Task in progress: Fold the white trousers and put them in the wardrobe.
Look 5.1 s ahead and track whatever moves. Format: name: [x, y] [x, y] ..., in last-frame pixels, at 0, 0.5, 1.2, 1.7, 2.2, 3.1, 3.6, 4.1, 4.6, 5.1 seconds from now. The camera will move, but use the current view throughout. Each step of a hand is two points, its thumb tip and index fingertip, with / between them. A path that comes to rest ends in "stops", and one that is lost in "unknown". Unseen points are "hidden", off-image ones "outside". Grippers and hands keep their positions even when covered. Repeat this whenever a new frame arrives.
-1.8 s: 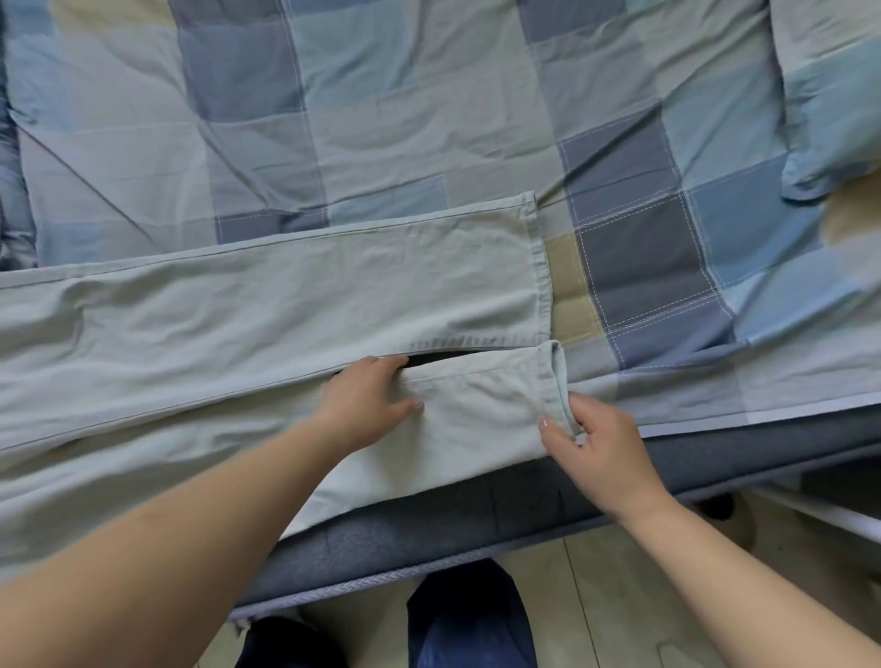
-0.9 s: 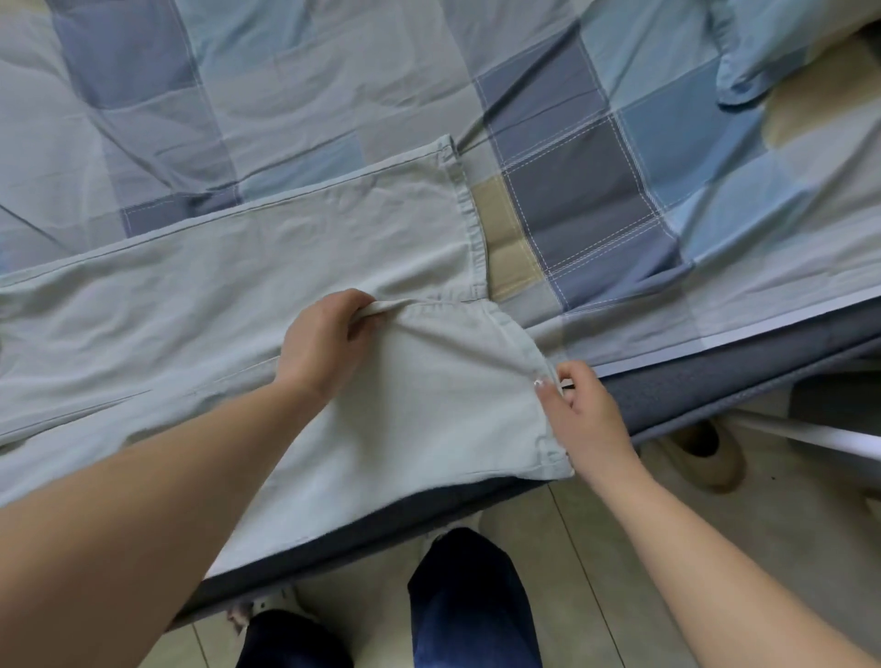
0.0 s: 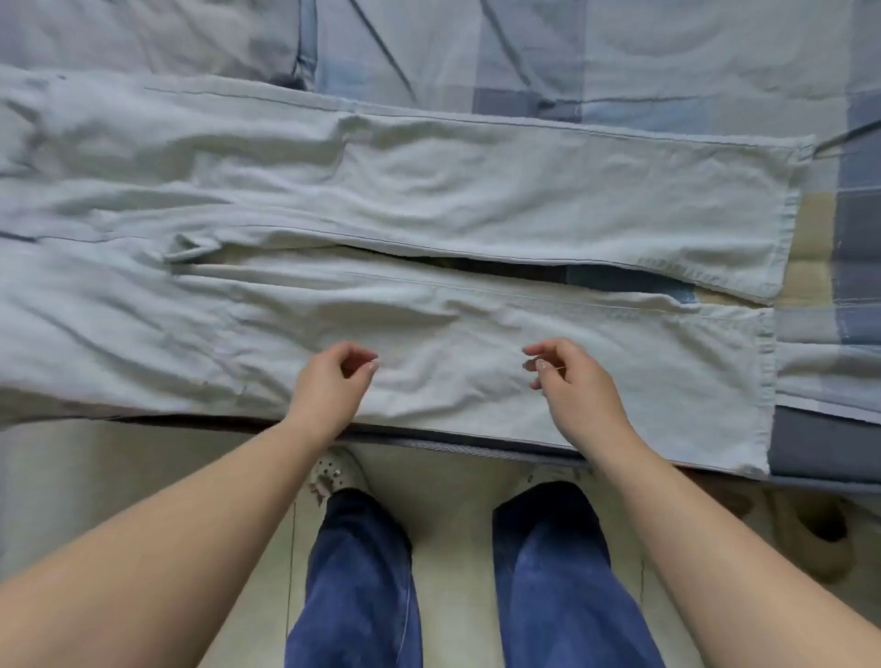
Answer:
white trousers: [303, 234] [303, 234] [258, 261] [217, 266] [172, 165] [255, 176] [204, 148] [404, 210] [508, 228] [586, 210]
left hand: [375, 359]/[375, 359] [52, 425]/[59, 432] outside outside outside [20, 90]/[8, 64] [291, 151]/[310, 123] [531, 322]/[563, 296] [586, 347]/[606, 336] [674, 107]/[645, 113]
right hand: [543, 360]/[522, 353] [133, 437]/[134, 437] [84, 396]/[86, 400] [52, 420]/[51, 422] [51, 185]/[37, 190] [164, 47]/[143, 34] [430, 125]/[406, 108] [727, 428]/[698, 377] [728, 419]/[717, 408] [847, 194]/[834, 191]

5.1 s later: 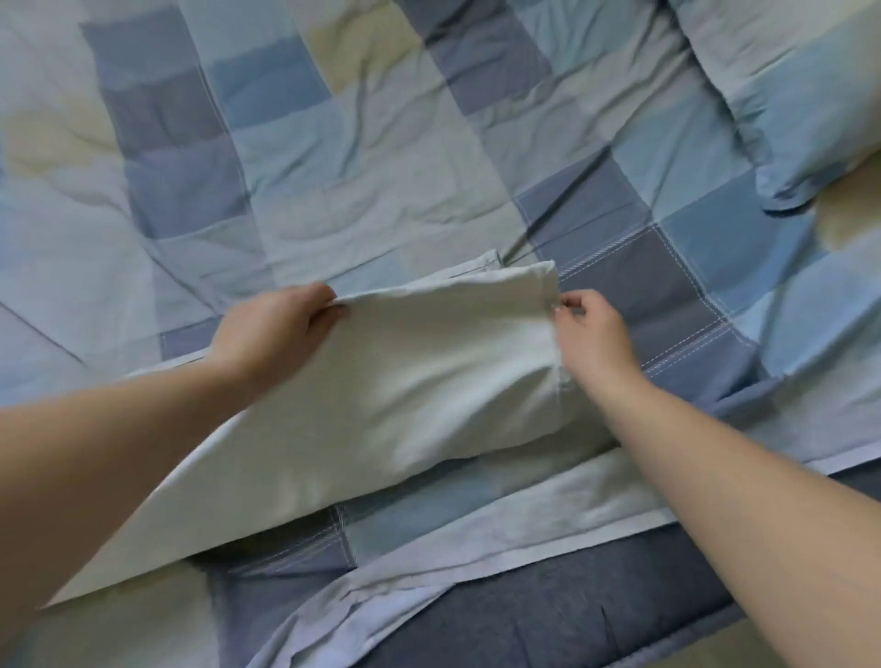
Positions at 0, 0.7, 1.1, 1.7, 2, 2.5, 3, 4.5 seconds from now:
white trousers: [330, 413] [304, 410] [217, 411] [438, 434] [470, 421] [267, 470] [133, 510] [228, 452]
left hand: [341, 299]/[328, 307] [288, 325]/[281, 293] [360, 412]/[347, 357] [479, 333]/[459, 296] [506, 300]/[491, 291] [176, 455]/[181, 433] [33, 450]/[73, 424] [459, 435]/[454, 387]
right hand: [558, 301]/[551, 299] [533, 353]/[533, 361] [511, 359]/[510, 392] [555, 446]/[566, 478] [602, 440]/[599, 465] [499, 445]/[499, 452] [187, 440]/[181, 415] [483, 400]/[501, 354]

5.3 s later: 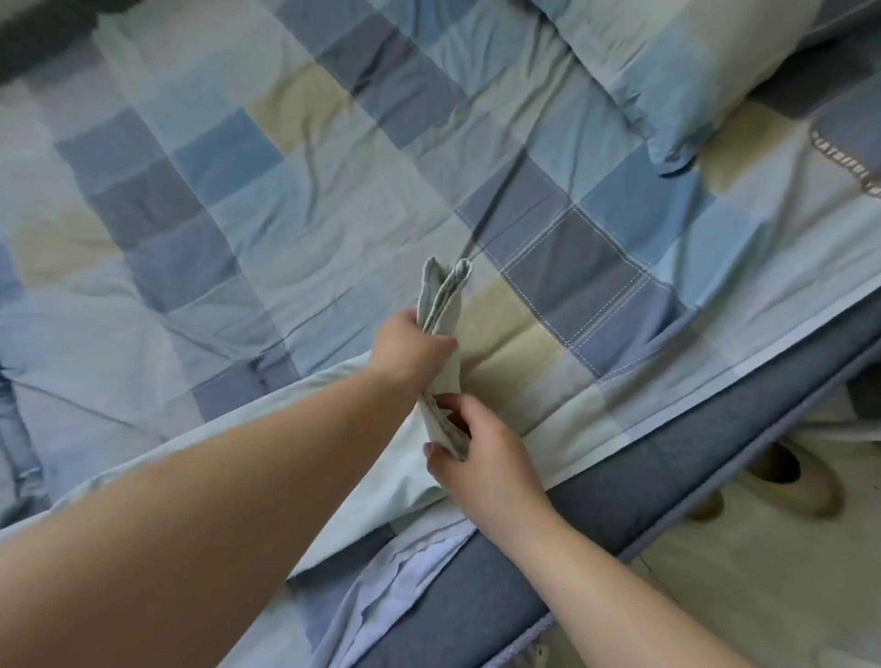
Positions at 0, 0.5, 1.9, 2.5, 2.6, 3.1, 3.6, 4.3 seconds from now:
white trousers: [385, 468] [86, 530] outside [42, 629] [36, 633] outside outside outside
left hand: [449, 342]/[449, 335] outside outside outside outside [119, 643]/[139, 578] outside/[28, 561] outside
right hand: [425, 442]/[419, 402] outside outside [74, 582]/[124, 520] [84, 580]/[116, 516] [159, 615]/[168, 604] outside outside

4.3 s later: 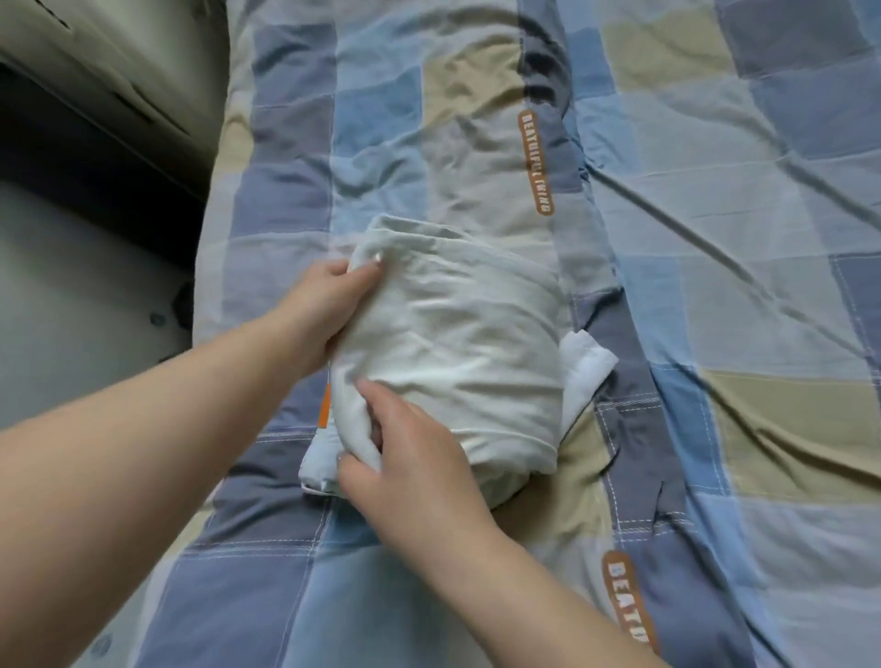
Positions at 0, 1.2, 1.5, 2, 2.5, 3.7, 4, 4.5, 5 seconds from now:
white trousers: [447, 358] [552, 406] [512, 405] [405, 402] [389, 425] [453, 417] [436, 413] [428, 422] [455, 483]
left hand: [383, 256]/[397, 280] [610, 458]/[587, 439] [650, 528]/[590, 446] unknown
right hand: [339, 440]/[347, 359] [861, 427]/[821, 380] [670, 412]/[632, 354] [313, 480]/[286, 444] [419, 347]/[416, 320] [455, 439]/[472, 384] [476, 420]/[506, 365] [486, 409]/[519, 398] [571, 430]/[591, 403]

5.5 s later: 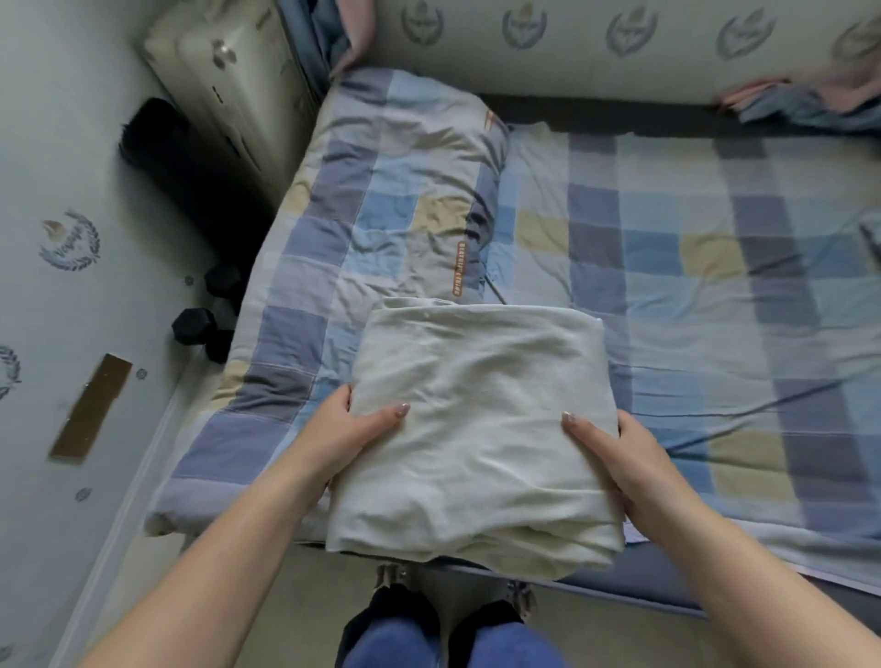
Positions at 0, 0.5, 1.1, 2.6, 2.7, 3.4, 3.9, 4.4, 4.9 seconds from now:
white trousers: [479, 434] [529, 566] hidden hidden hidden hidden hidden hidden hidden
left hand: [413, 405]/[388, 384] [449, 495]/[447, 416] outside unknown
right hand: [559, 419]/[568, 412] [695, 658]/[707, 615] unknown

